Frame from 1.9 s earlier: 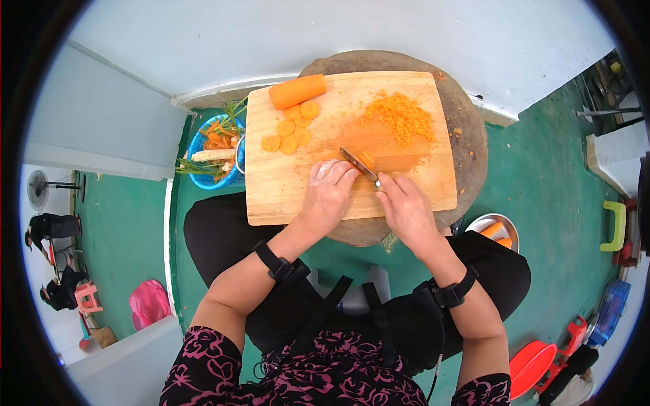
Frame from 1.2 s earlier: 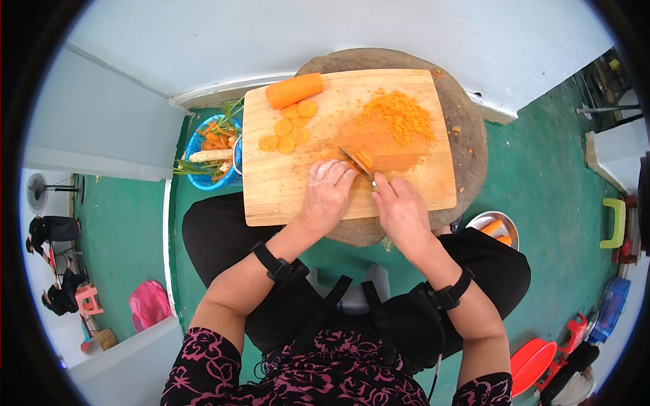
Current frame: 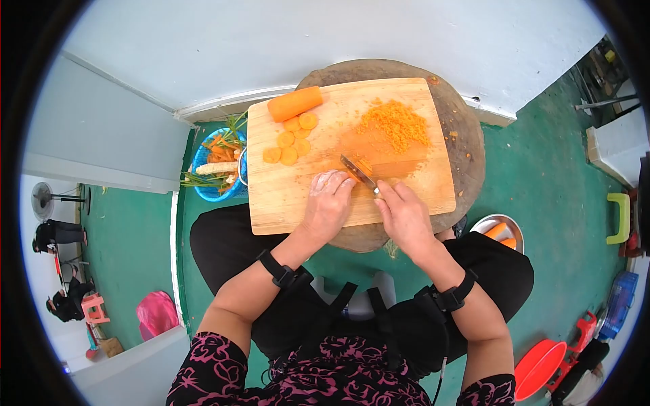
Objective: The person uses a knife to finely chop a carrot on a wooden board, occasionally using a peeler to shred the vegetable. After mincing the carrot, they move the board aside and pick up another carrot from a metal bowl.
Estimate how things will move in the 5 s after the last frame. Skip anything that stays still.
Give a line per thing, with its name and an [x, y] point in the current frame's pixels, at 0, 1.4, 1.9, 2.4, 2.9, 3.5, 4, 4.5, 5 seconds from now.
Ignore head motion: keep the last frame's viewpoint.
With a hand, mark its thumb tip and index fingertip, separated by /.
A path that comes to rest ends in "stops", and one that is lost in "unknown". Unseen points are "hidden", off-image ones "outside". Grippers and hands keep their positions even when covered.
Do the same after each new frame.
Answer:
small peeler knife: [362, 176] [360, 174] [361, 179] [360, 179] [362, 174] [360, 180] [363, 174] [376, 162] [382, 154]
right hand: [377, 203]/[382, 184] [378, 202]/[380, 183] [378, 205]/[380, 186] [377, 206]/[379, 186] [376, 203]/[379, 184] [377, 208]/[379, 188] [378, 201]/[382, 184] [390, 190]/[393, 175] [396, 183]/[390, 176]

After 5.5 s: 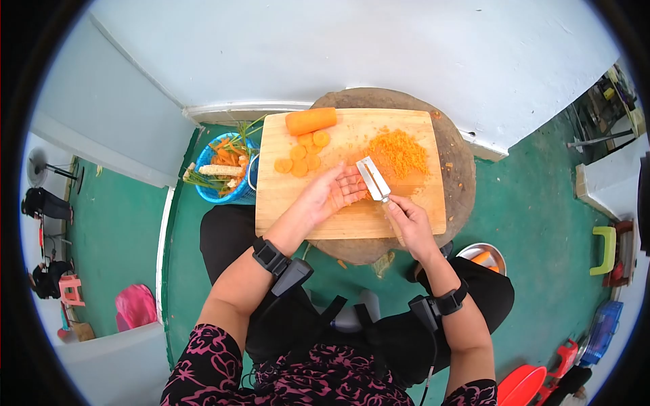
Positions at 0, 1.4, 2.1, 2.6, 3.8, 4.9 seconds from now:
small peeler knife: [374, 181] [387, 183] [393, 188] [390, 190] [384, 191] [379, 194]
left hand: [342, 161]/[359, 169] [360, 187]/[375, 177] [359, 197]/[372, 182] [365, 197]/[370, 188] [366, 194]/[364, 190] [365, 193]/[364, 191]
right hand: [389, 204]/[382, 199] [397, 211]/[403, 195] [399, 214]/[407, 197] [398, 216]/[405, 200] [390, 221]/[396, 203] [388, 221]/[393, 205]

